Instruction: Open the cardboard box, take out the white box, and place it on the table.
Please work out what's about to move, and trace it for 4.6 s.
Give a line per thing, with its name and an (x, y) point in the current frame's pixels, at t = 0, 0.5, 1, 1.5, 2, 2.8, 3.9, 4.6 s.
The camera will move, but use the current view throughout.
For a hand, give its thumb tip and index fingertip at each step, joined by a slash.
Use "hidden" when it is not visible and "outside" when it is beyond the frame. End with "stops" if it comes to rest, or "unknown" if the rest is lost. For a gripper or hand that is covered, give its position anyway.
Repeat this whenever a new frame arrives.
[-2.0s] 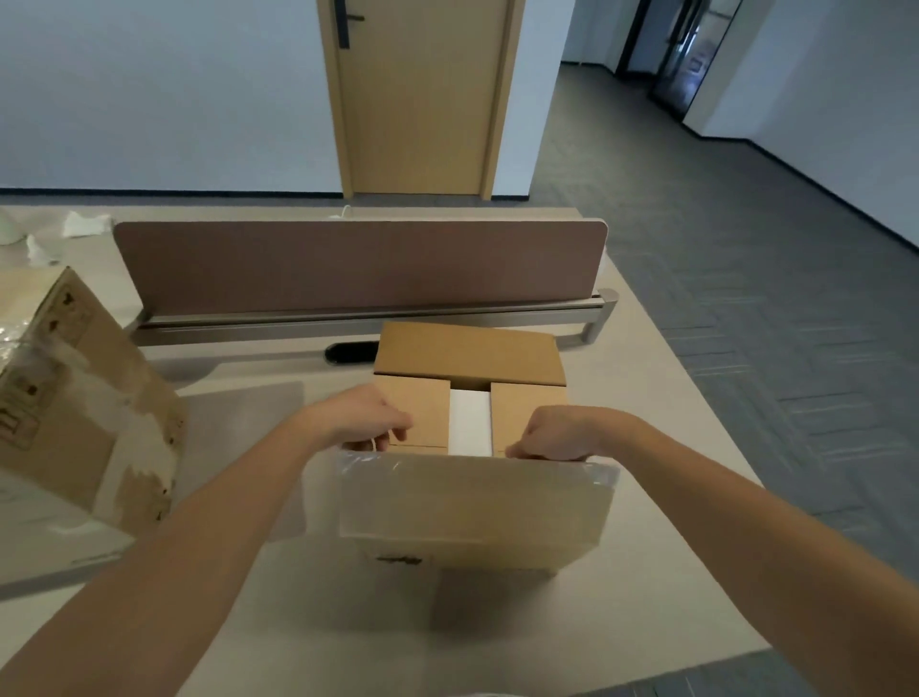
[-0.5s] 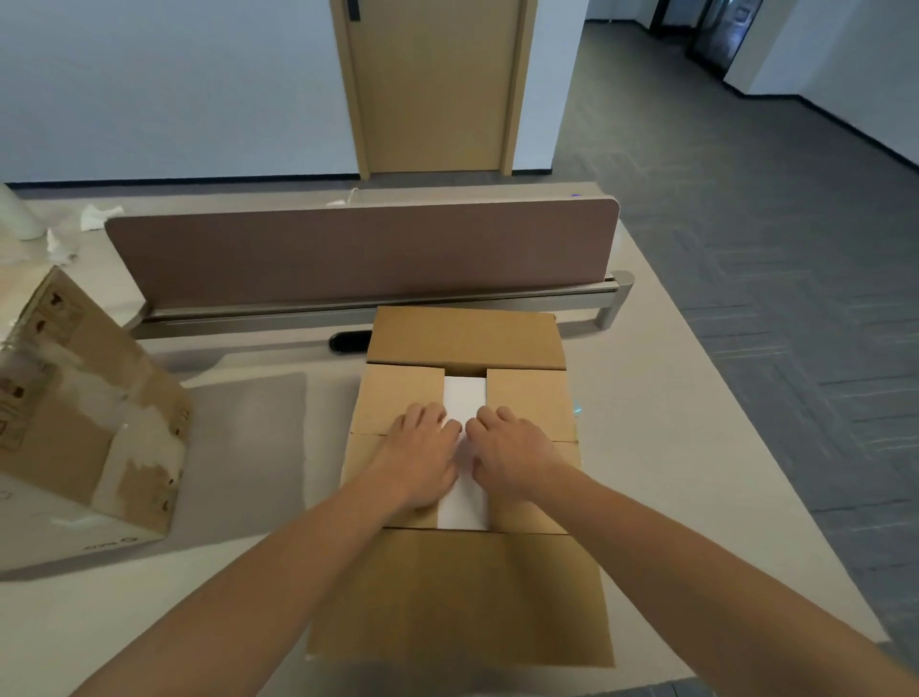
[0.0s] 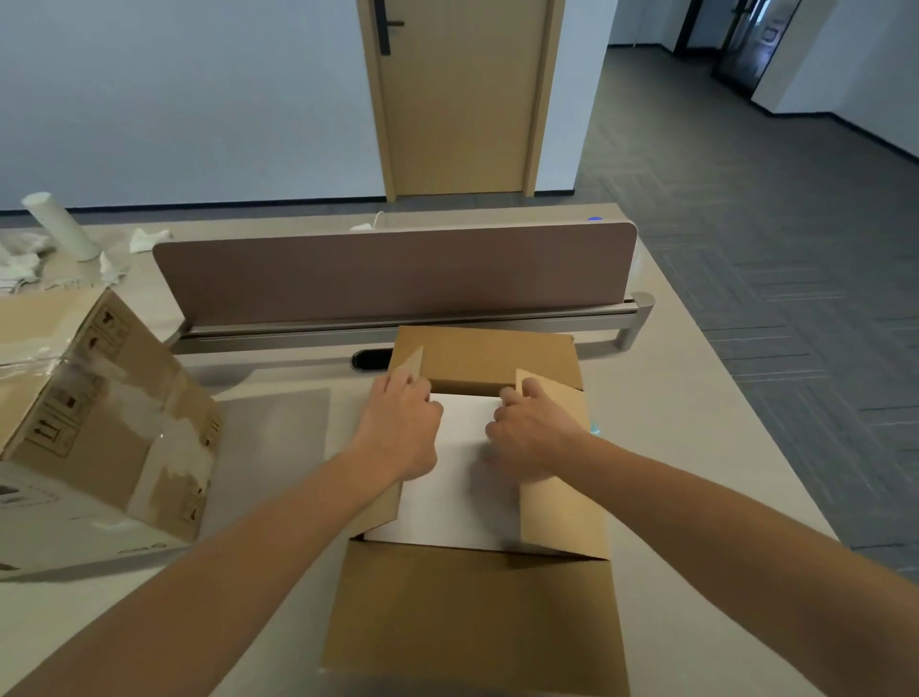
small brown cardboard box: (478, 496) (482, 496) (482, 496) (482, 494) (366, 466) stops
white box with blue-bordered label: (459, 474) (459, 474) (459, 474) (459, 474) (474, 461) (468, 459) (331, 474) (337, 399)
left hand: (425, 429)/(425, 414) (373, 433)/(378, 422) (397, 431)/(393, 411) (397, 433)/(388, 415) (406, 418)/(393, 458) (404, 432)/(391, 457) (272, 415)/(264, 446) (320, 306)/(286, 295)
right hand: (483, 449)/(505, 435) (581, 444)/(582, 410) (569, 435)/(577, 396) (581, 430)/(576, 402) (549, 431)/(565, 441) (540, 412)/(561, 430) (425, 426)/(435, 436) (515, 343)/(522, 366)

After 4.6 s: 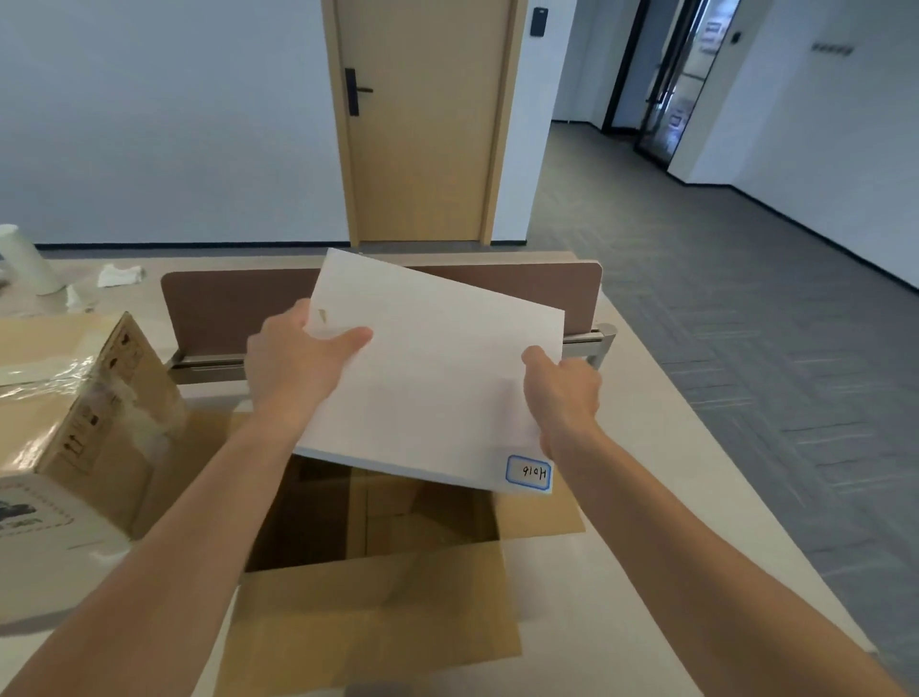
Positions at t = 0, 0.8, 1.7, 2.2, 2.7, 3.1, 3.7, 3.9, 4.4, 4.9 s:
white box with blue-bordered label: (431, 377) (717, 421) (684, 483) (666, 462) (635, 460) (626, 460) (606, 437) (603, 422) (595, 401) (602, 391)
small light-blue cutter: hidden hidden (613, 421) (585, 430) (566, 432) hidden hidden hidden hidden hidden
left hand: (366, 320)/(328, 312) (719, 372)/(659, 360) (599, 427)/(599, 437) (570, 441)/(556, 430) (558, 336)/(560, 349) (582, 383)/(559, 398) (572, 387)/(560, 366) (569, 382)/(554, 363) (558, 367)/(543, 352) (582, 380)/(557, 371)
right hand: (532, 351)/(533, 373) (810, 395)/(819, 418) (729, 423)/(768, 426) (657, 383)/(662, 369) (589, 401)/(566, 387) (637, 416)/(635, 404) (660, 397)/(660, 378) (651, 373)/(643, 360) (637, 352)/(627, 341) (635, 431)/(626, 376)

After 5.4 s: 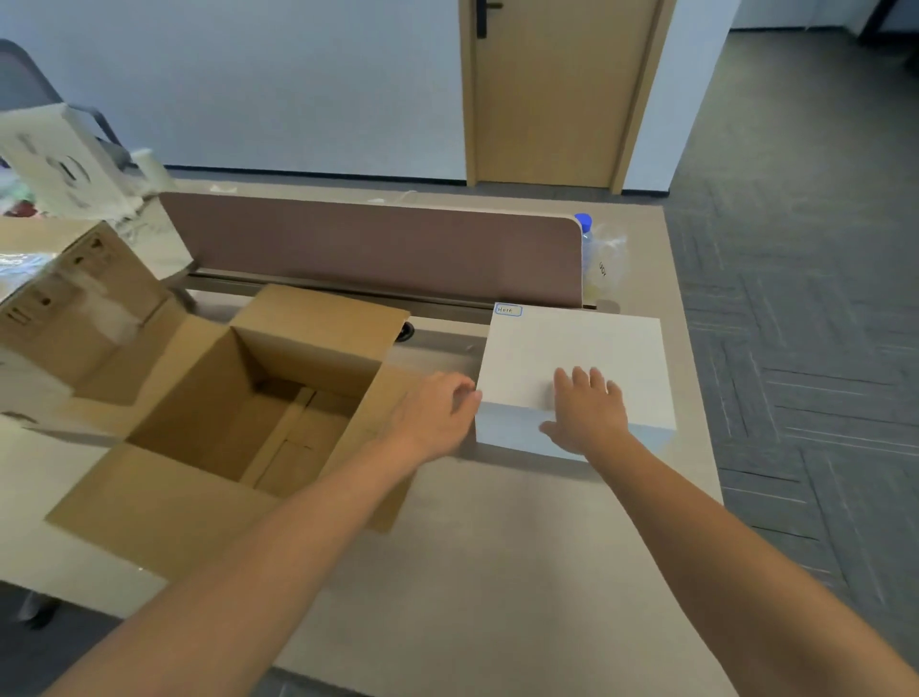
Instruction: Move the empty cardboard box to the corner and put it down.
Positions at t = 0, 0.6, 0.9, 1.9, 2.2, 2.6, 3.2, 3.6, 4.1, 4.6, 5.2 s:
small brown cardboard box: (251, 417) (251, 417) (283, 427) (281, 426) (284, 425) (299, 421) (303, 427) (281, 415) (319, 412) (324, 417) (335, 422)
left hand: (476, 389)/(472, 386) (221, 429)/(206, 451) (154, 404)/(138, 438) (51, 367)/(86, 380) (130, 370)/(151, 368) (175, 398)/(198, 383) (132, 464)/(186, 395) (110, 462)/(161, 391) (141, 421)/(175, 394) (192, 396)/(192, 385) (223, 386)/(226, 382)
right hand: (542, 419)/(565, 375) (387, 444)/(387, 461) (396, 425)/(434, 435) (274, 438)/(290, 428) (276, 448)/(291, 432) (293, 431)/(318, 405) (306, 433)/(334, 414) (302, 382)/(326, 408) (290, 390)/(344, 409) (324, 435)/(355, 428) (377, 304)/(410, 331)

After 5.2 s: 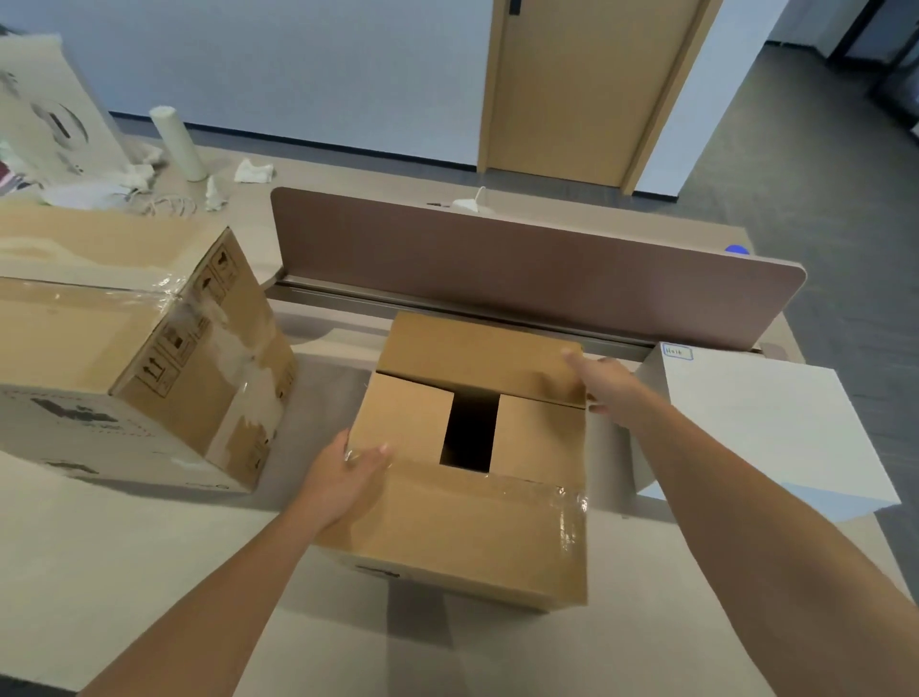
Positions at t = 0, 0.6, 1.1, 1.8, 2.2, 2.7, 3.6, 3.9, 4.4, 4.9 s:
small brown cardboard box: (467, 467) (462, 468) (463, 479) (462, 481) (463, 480) (454, 475) (576, 551) outside hidden hidden
left hand: (386, 444)/(376, 434) (380, 435)/(377, 436) (340, 420)/(361, 432) (365, 428)/(367, 445) (409, 423)/(396, 380) (421, 426)/(429, 390) (516, 462)/(501, 384) outside/(828, 558) unknown
right hand: (562, 346)/(579, 374) (597, 349)/(579, 375) (557, 454)/(594, 425) (561, 455)/(569, 447) (531, 453)/(562, 417) (490, 457)/(509, 413) (718, 581)/(789, 558) outside unknown

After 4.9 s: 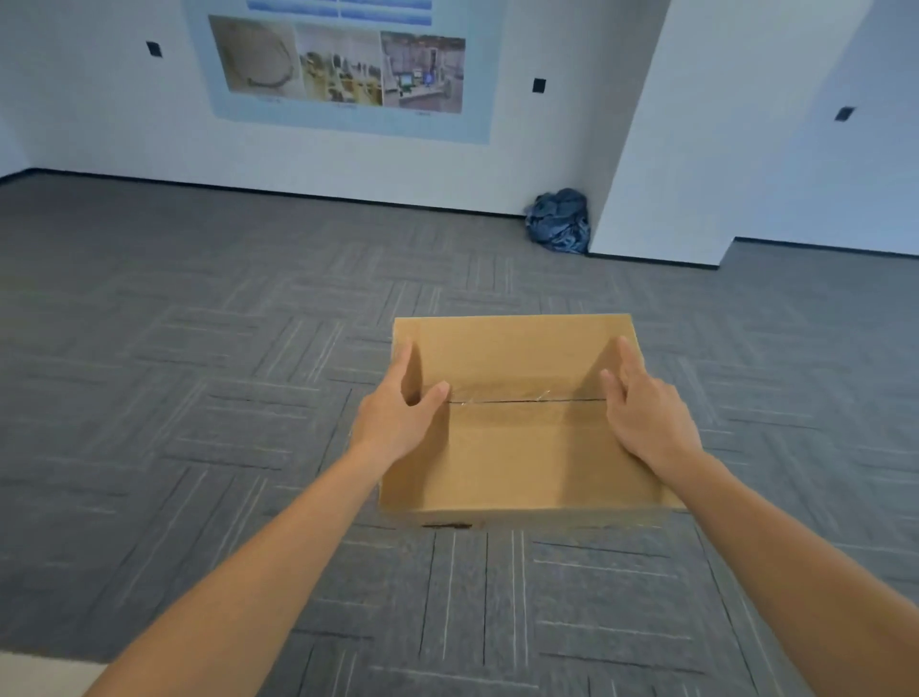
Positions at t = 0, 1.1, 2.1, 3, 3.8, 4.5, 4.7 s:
small brown cardboard box: (524, 417) (629, 247) (666, 184) (670, 178) (644, 209) (614, 265) (612, 269)
left hand: (446, 378)/(405, 334) (584, 206)/(586, 186) (644, 146)/(634, 149) (649, 144)/(645, 154) (628, 178)/(622, 173) (603, 239)/(593, 240) (601, 244)/(596, 250)
right hand: (607, 370)/(622, 336) (692, 205)/(692, 193) (712, 144)/(717, 141) (707, 143)/(709, 142) (672, 182)/(672, 188) (638, 243)/(638, 247) (636, 248)/(636, 251)

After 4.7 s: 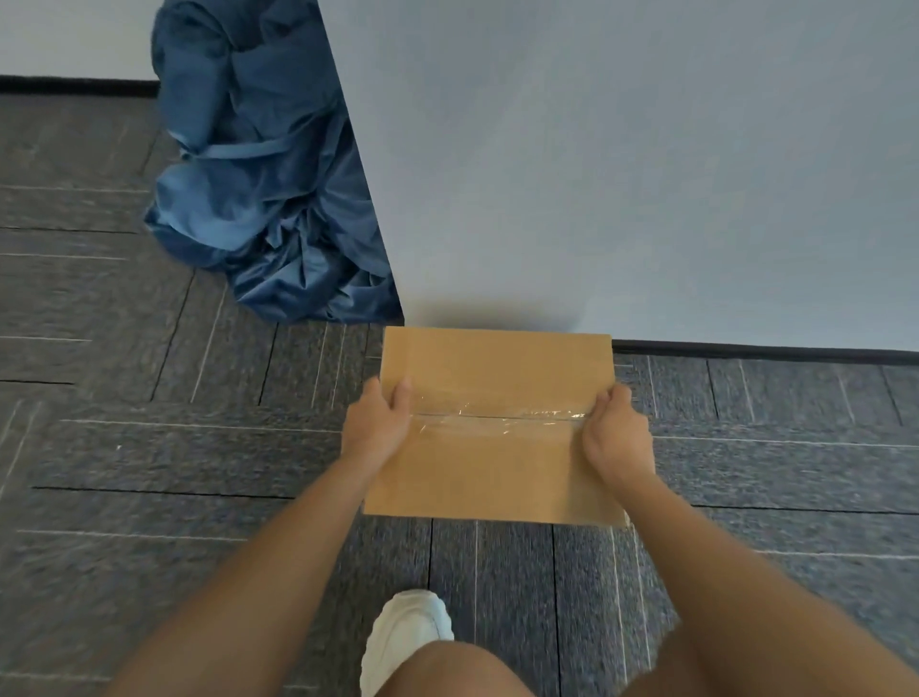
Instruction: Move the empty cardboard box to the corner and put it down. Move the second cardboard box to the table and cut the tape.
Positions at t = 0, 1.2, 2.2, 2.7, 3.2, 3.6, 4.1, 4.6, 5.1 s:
left hand: (405, 379)/(389, 393) (414, 339)/(410, 354) unknown
right hand: (605, 394)/(604, 406) (665, 353)/(653, 384) unknown

